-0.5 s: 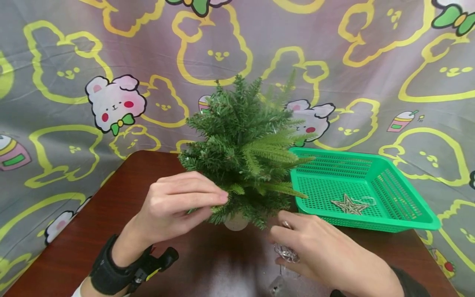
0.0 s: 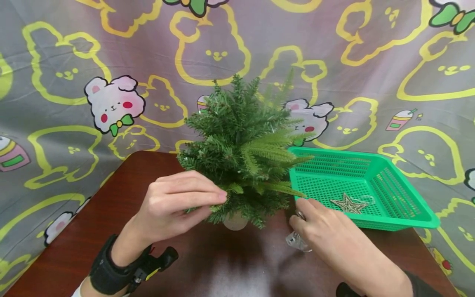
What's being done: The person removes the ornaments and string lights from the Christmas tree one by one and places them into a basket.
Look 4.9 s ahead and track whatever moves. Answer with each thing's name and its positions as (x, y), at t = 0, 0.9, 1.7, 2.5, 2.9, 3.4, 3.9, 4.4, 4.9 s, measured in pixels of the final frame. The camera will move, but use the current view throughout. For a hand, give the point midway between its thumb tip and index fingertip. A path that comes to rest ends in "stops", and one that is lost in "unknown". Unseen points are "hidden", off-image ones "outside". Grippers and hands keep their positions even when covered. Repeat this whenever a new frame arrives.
bundle of star string lights with clear battery box: (299, 238) (323, 207) (344, 183) (352, 174) (358, 176) (360, 180) (362, 185) (358, 191) (351, 192)
right hand: (303, 226) (314, 191) (338, 165) (346, 155) (352, 155) (354, 161) (355, 167) (350, 176) (342, 181)

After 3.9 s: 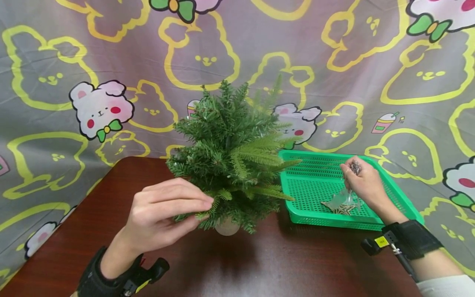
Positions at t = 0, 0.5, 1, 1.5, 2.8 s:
bundle of star string lights with clear battery box: (350, 186) (346, 192) (339, 193) (330, 191) (326, 203)
right hand: (342, 169) (338, 178) (331, 183) (321, 187) (321, 188)

